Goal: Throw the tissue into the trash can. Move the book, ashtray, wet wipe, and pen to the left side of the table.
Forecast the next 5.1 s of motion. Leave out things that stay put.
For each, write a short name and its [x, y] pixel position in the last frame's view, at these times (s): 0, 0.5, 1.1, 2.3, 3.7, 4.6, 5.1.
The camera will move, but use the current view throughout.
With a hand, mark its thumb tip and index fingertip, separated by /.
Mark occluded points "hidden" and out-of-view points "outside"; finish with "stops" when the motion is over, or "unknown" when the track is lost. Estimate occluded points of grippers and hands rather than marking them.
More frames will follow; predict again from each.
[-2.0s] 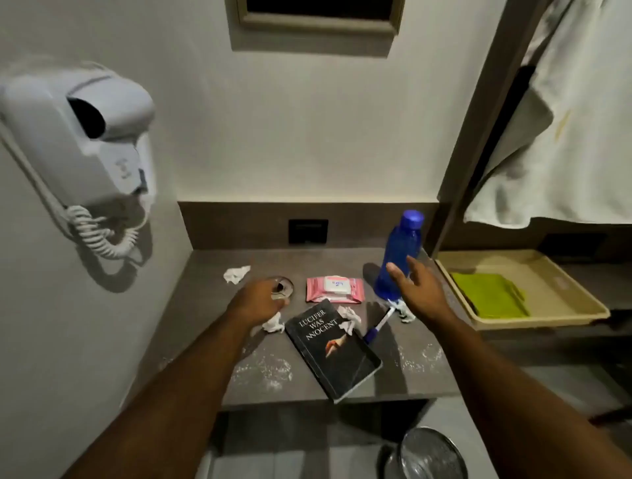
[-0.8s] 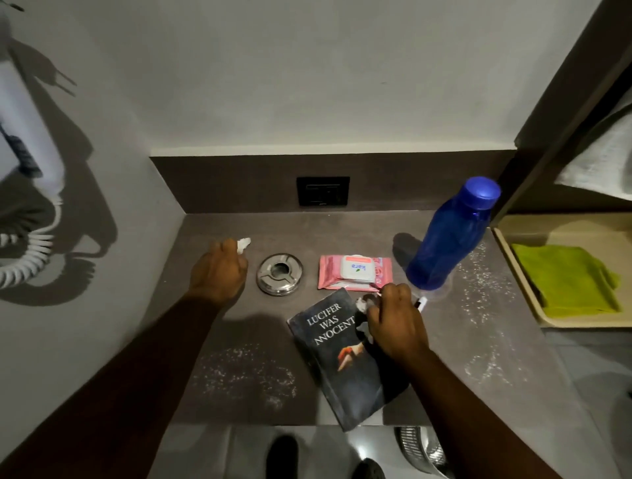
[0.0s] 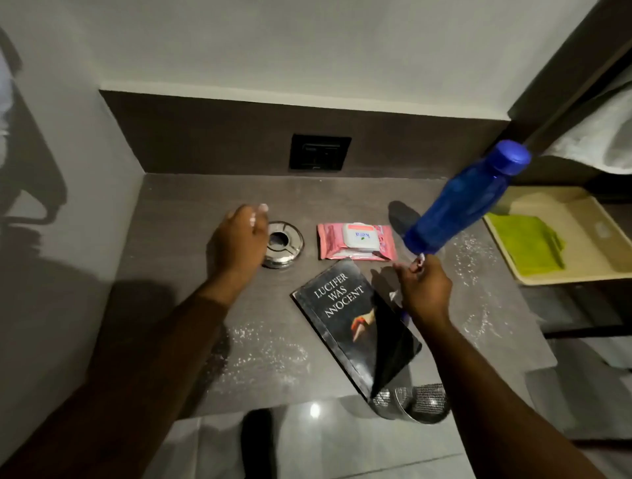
crumpled white tissue: [254, 217] [345, 323] [411, 401] hidden hidden hidden hidden
crumpled white tissue: [395, 295] [570, 448] hidden hidden hidden hidden hidden
black paperback book: [357, 327] [357, 327] hidden [377, 341] [204, 227] [161, 204] [165, 210]
round metal ashtray: [280, 244] [280, 244] [280, 244] [280, 244] [280, 244] [280, 244] [266, 230]
left hand: [261, 206]/[258, 225] [515, 453]/[507, 463] [426, 398]/[421, 394] [440, 367]/[435, 377] [189, 258]/[180, 253] [166, 226]/[165, 227] [245, 227]/[244, 229]
right hand: [400, 263]/[408, 268] [549, 394]/[542, 419] [464, 389]/[449, 397] [478, 361]/[468, 369] [218, 254]/[221, 251] [199, 218]/[202, 207] [282, 225]/[286, 238]

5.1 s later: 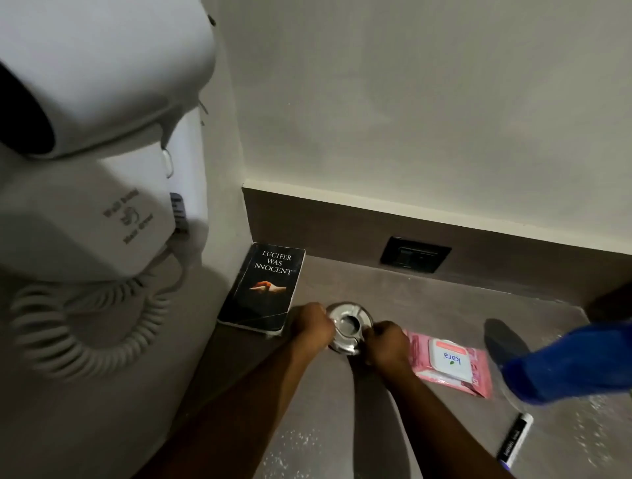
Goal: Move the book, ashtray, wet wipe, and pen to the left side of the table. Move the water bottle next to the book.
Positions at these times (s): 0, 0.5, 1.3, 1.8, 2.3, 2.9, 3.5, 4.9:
round metal ashtray: [348, 327] [324, 272] stops
pink wet wipe pack: [447, 362] [447, 362] [466, 371] [319, 278] [264, 266] [253, 282] stops
white marker pen with blue cap: [513, 441] [513, 441] [517, 446] [371, 300] [287, 272] [280, 280] stops
blue water bottle: [573, 365] [573, 365] [573, 365] [573, 365] [573, 365] [573, 365] [586, 356] [310, 281]
left hand: [329, 321]/[327, 320] [310, 268]/[308, 274] [453, 389]/[469, 348] [334, 280]/[308, 260] [273, 274]/[256, 262] [335, 279]/[323, 262] [592, 391]/[580, 349] [328, 315]/[298, 279]
right hand: [364, 327]/[366, 339] [332, 290]/[340, 285] [510, 456]/[517, 469] [364, 305]/[366, 319] [280, 282]/[288, 288] [406, 245]/[404, 252] [605, 316]/outside [293, 263]/[303, 220]

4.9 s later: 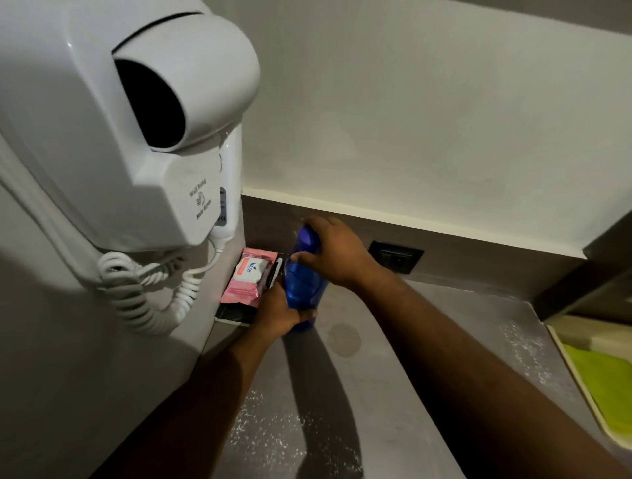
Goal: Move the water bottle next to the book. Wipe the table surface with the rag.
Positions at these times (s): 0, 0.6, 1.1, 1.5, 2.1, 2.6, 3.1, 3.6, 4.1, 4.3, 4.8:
yellow-green rag: [604, 387] [604, 387] [604, 387] [582, 381] [534, 367] [423, 377] [528, 367] [437, 332] [485, 389] [488, 376] [440, 330]
left hand: [321, 306]/[292, 277] [476, 380]/[450, 357] outside/[627, 393] unknown
right hand: [295, 256]/[303, 221] [528, 348]/[533, 356] outside unknown

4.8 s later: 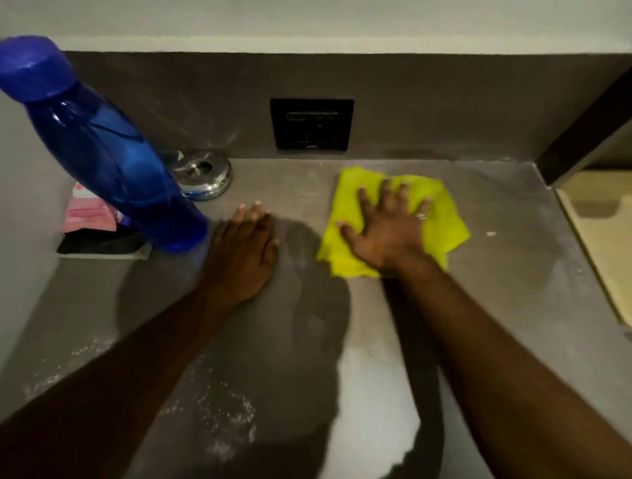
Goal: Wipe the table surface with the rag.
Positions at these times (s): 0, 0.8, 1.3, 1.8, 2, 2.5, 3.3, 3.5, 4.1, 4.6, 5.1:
yellow-green rag: [392, 221] [416, 360] [433, 364] [595, 365] [496, 431] [605, 371] [559, 271] [593, 322] [548, 247] [464, 202] [516, 192]
left hand: [275, 239]/[266, 211] [299, 246]/[284, 220] [321, 264]/[302, 233] [323, 263]/[299, 233] [328, 264]/[301, 232] [326, 264]/[300, 234] [330, 266]/[306, 233] [341, 260]/[315, 225] [336, 243]/[292, 214] stops
right hand: [343, 223]/[367, 187] [355, 357]/[372, 302] [373, 355]/[392, 304] [520, 341]/[546, 299] [427, 421]/[433, 358] [537, 347]/[553, 304] [507, 264]/[515, 232] [534, 316]/[531, 277] [505, 238]/[538, 218] [429, 207]/[432, 178] [481, 189]/[502, 161]

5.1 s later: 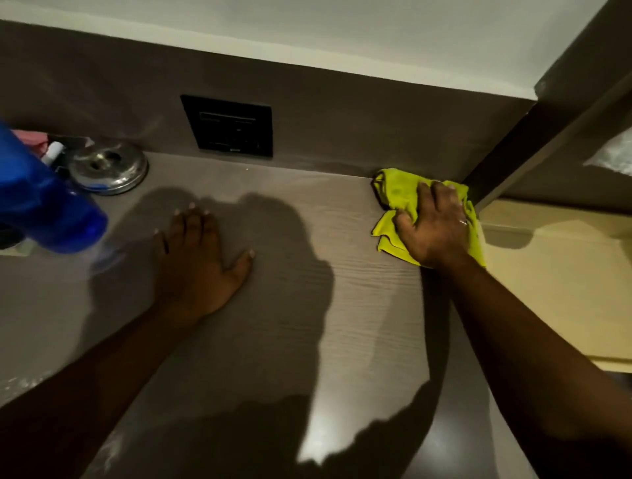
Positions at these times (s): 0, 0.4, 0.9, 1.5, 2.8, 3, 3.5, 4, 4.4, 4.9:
yellow-green rag: [428, 218] [423, 221] [420, 215] [400, 230] [174, 197] [185, 197] [230, 203] [219, 206] [155, 359] [112, 323]
left hand: [248, 254]/[207, 218] [247, 250]/[205, 214] [250, 248]/[206, 212] [248, 254]/[206, 214] [203, 205]/[188, 169] [223, 201]/[201, 166] [263, 220]/[260, 173] [257, 227]/[251, 181] [199, 388]/[204, 314] [158, 351]/[157, 279]
right hand: [400, 212]/[425, 186] [385, 219]/[433, 195] [383, 199]/[441, 191] [363, 228]/[398, 199] [355, 243]/[382, 221] [354, 242]/[382, 220] [352, 245]/[383, 221] [350, 245]/[382, 220] [348, 249]/[380, 226] [310, 266]/[331, 243]

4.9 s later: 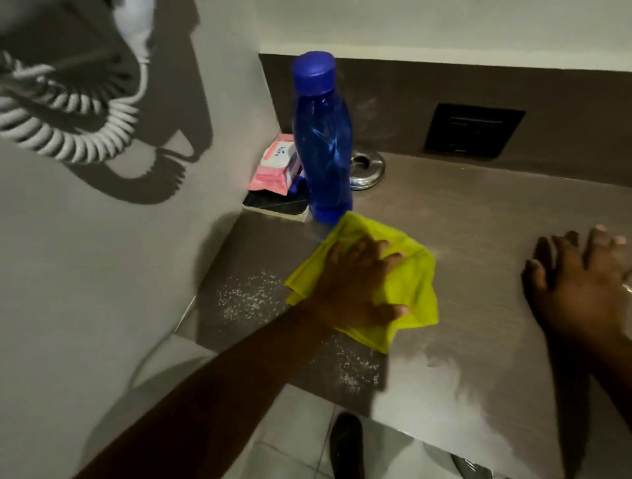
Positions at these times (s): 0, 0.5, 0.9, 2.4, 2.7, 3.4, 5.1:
yellow-green rag: [363, 279] [256, 265] [240, 328] [248, 304] [244, 284] [250, 273] [602, 415]
left hand: [400, 309]/[396, 252] [281, 279]/[268, 241] [286, 341]/[266, 296] [286, 319]/[268, 278] [281, 298]/[256, 263] [288, 290]/[262, 251] [432, 299]/[428, 274]
right hand: [534, 265]/[556, 246] [527, 268]/[541, 259] [538, 273]/[554, 255] [505, 285]/[533, 259] [502, 287]/[534, 261] [506, 287]/[533, 261] [541, 377]/[570, 354]

